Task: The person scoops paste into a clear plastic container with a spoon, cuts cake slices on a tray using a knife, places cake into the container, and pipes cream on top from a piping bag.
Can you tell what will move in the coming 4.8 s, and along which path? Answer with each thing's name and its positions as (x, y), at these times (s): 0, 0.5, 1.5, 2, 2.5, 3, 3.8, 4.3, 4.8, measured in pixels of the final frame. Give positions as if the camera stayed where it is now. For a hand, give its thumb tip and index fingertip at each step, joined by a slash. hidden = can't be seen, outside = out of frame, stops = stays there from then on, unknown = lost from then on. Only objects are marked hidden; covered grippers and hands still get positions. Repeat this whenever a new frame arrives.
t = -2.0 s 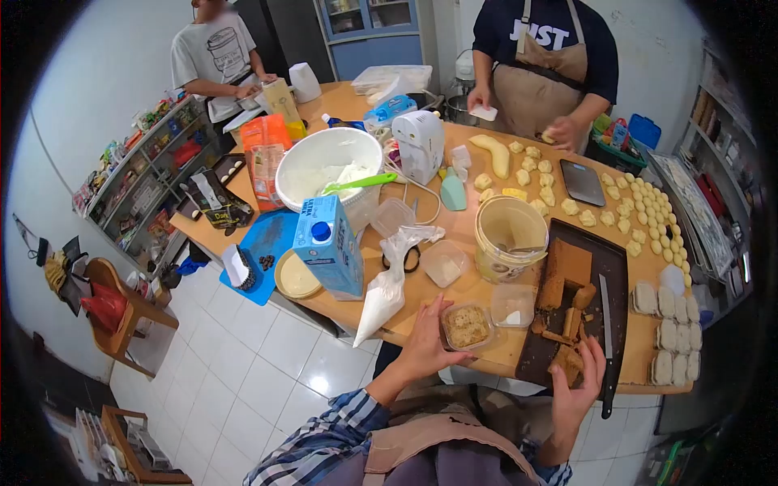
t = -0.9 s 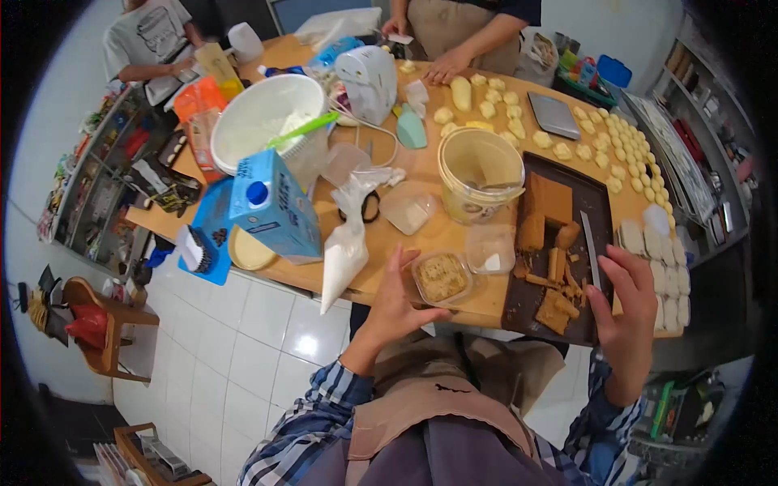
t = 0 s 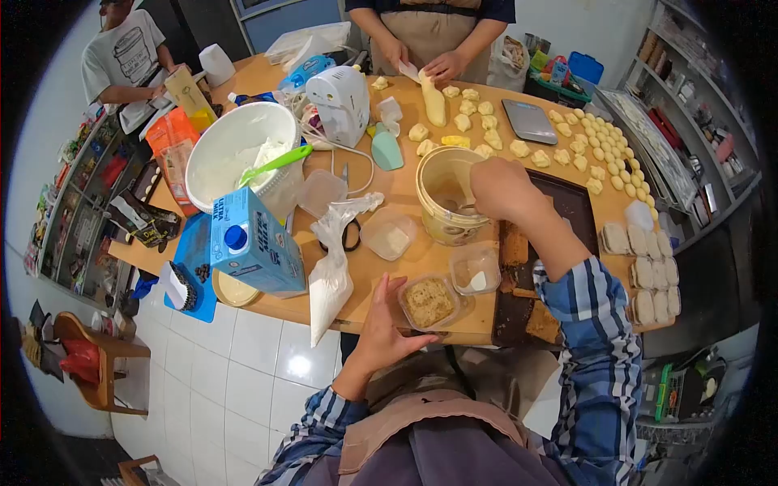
cream-coloured plastic tub of paste: (455, 193) (455, 193) (483, 195) (463, 221) (454, 233) (448, 224) (455, 197) (463, 193) (461, 195)
metal spoon: (464, 205) (471, 190) (504, 195) (470, 241) (469, 241) (479, 238) (477, 276) (458, 301) (458, 297)
left hand: (434, 340)/(387, 273) (425, 208)/(399, 193) (462, 184)/(445, 175) (442, 209)/(425, 206) (429, 221)/(416, 212) (417, 207)/(407, 216) (421, 177)/(417, 178) (433, 172)/(426, 186) (435, 167)/(428, 188)
right hand: (485, 198)/(483, 196) (500, 179)/(499, 179) (530, 223)/(531, 213) (497, 249)/(494, 242) (505, 255)/(499, 251) (530, 256)/(522, 251) (531, 289)/(524, 284) (498, 308)/(493, 299) (499, 308)/(494, 299)

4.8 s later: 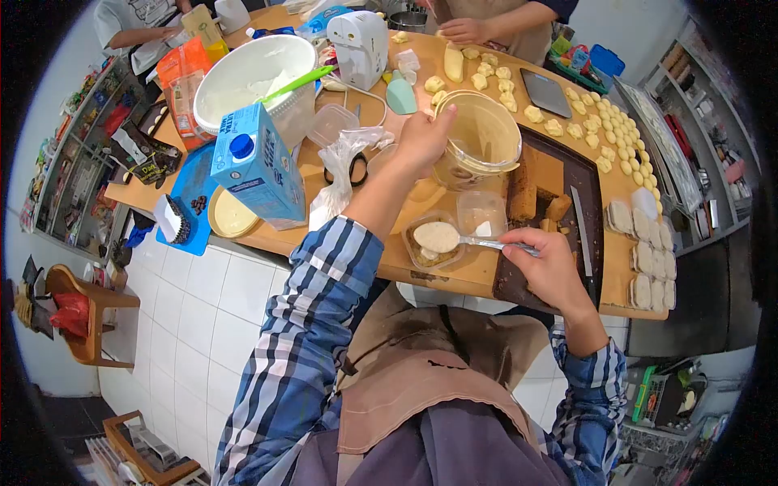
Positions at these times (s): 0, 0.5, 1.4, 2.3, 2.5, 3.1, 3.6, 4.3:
left hand: (452, 108)/(442, 130) (438, 127)/(418, 119) (444, 263)/(387, 204) (451, 278)/(403, 210) (451, 280)/(402, 209) (447, 272)/(396, 210) (445, 270)/(389, 206) (453, 286)/(400, 207)
right hand: (508, 251)/(503, 243) (513, 248)/(510, 239) (518, 253)/(514, 236) (529, 278)/(520, 253) (528, 280)/(520, 255) (531, 291)/(523, 265) (534, 297)/(523, 265) (533, 297)/(522, 271)

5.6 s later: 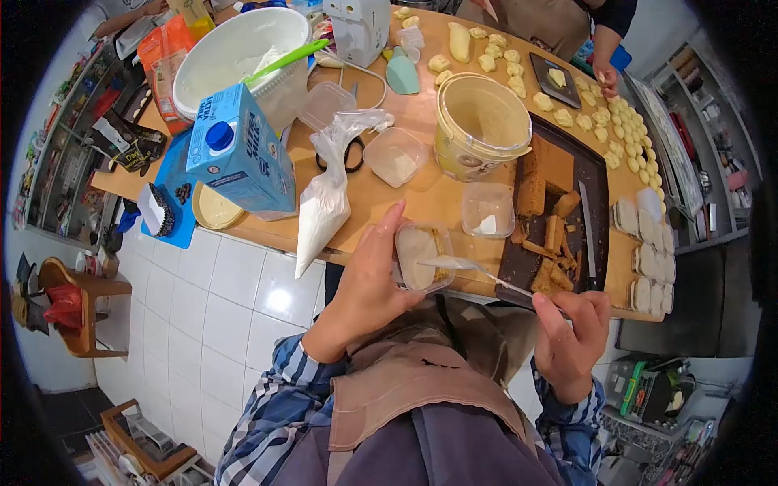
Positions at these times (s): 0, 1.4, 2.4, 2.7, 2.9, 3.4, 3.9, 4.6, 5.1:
clear plastic container with cake: (423, 258) (431, 256) (425, 259) (427, 266) (426, 265) (429, 272) (430, 273) (433, 269) (435, 268)
metal spoon: (479, 270) (489, 268) (488, 266) (487, 264) (486, 262) (490, 262) (489, 264) (491, 259) (494, 257)
left hand: (419, 290)/(402, 204) (419, 288)/(415, 191) (434, 294)/(396, 200) (436, 298)/(404, 214) (436, 296)/(403, 216) (434, 301)/(415, 236) (440, 299)/(417, 240) (443, 291)/(420, 238) (445, 297)/(420, 235)
right hand: (543, 319)/(537, 297) (546, 310)/(542, 287) (548, 310)/(544, 284) (548, 308)/(542, 281) (547, 307)/(541, 281) (550, 308)/(544, 278) (547, 310)/(541, 280) (549, 311)/(545, 277) (550, 308)/(545, 275)

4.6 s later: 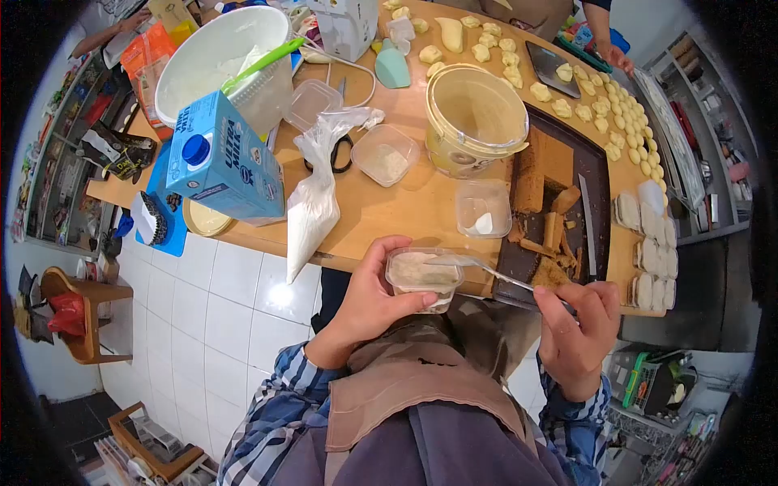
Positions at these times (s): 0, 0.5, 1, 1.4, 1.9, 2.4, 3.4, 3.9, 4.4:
metal spoon: (484, 267) (487, 265) (490, 264) (494, 272) (490, 287) (489, 294) (488, 296) (485, 290) (482, 290)
left hand: (435, 299)/(411, 242) (437, 305)/(411, 239) (436, 319)/(408, 232) (425, 303)/(394, 221) (416, 299)/(401, 214) (407, 303)/(407, 218) (409, 303)/(412, 219) (409, 297)/(403, 212) (408, 295)/(400, 209)
right hand: (545, 320)/(541, 288) (547, 317)/(541, 286) (549, 315)/(543, 289) (556, 324)/(552, 298) (550, 338)/(544, 307) (544, 346)/(536, 313) (540, 344)/(532, 310) (538, 337)/(530, 304) (537, 338)/(528, 307)

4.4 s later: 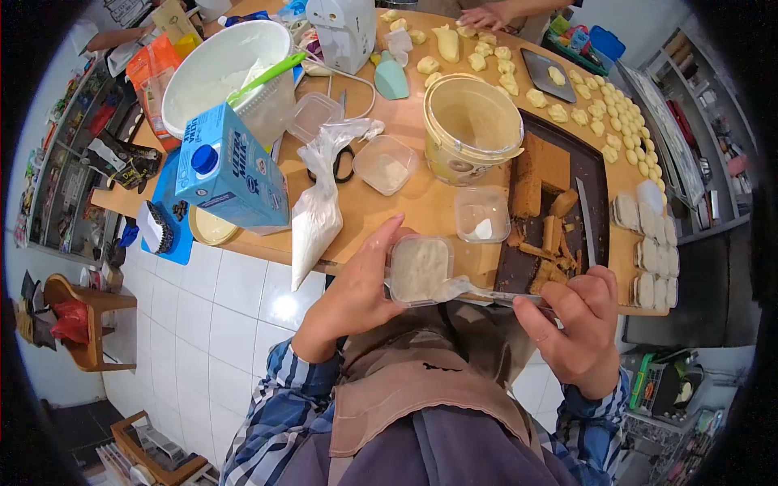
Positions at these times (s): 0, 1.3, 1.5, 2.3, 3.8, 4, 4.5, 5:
clear plastic container with cake: (419, 270) (413, 262) (415, 260) (402, 262) (632, 258) (629, 249) stops
metal spoon: (481, 292) (483, 277) (487, 257) hidden (489, 145) stops
left hand: (410, 299)/(400, 216) (406, 294)/(379, 212) (416, 290)/(377, 211) (425, 292)/(367, 225) (413, 261)/(372, 214) stops
right hand: (536, 336)/(525, 304) (540, 320)/(532, 292) (555, 294)/(547, 272) (516, 142)/(514, 137) (630, 263)/(655, 253) (625, 255)/(650, 246) (639, 258)/(667, 246) (608, 331)/(628, 309)

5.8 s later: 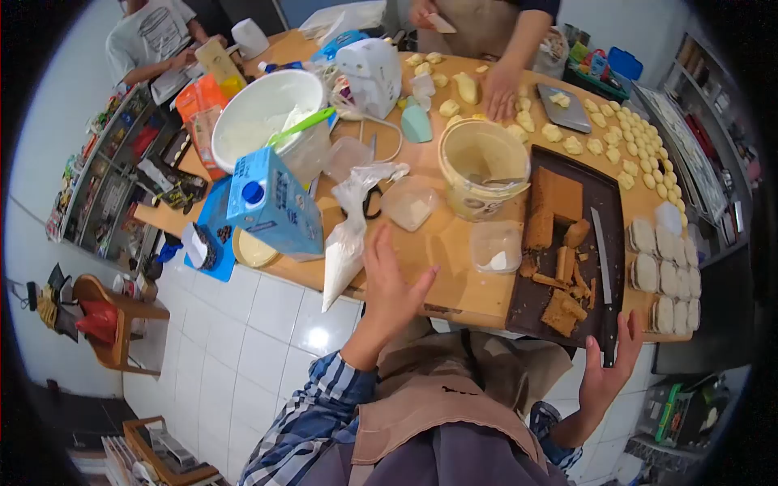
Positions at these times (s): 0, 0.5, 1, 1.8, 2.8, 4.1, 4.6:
clear plastic container with a dab of cream: (410, 203) (410, 201) (423, 272) (430, 271) (429, 269) (445, 270) (445, 270)
serrated knife with black handle: (605, 282) (605, 282) (605, 282) (605, 282) (605, 277) (630, 360) (615, 358)
thin strip of brown cake: (574, 309) (574, 309) (575, 310) (587, 293) stops
left hand: (429, 269)/(391, 226) (427, 217)/(387, 178) (437, 293)/(401, 239) (441, 291)/(406, 238) (439, 291)/(404, 238) (561, 332)/(579, 309) (558, 331)/(579, 308)
right hand: (595, 342)/(622, 314) (619, 351)/(641, 335) (584, 326)/(591, 311) (571, 321)/(585, 317) (597, 314)/(620, 304) (658, 387)/(665, 371) (642, 381)/(645, 367)

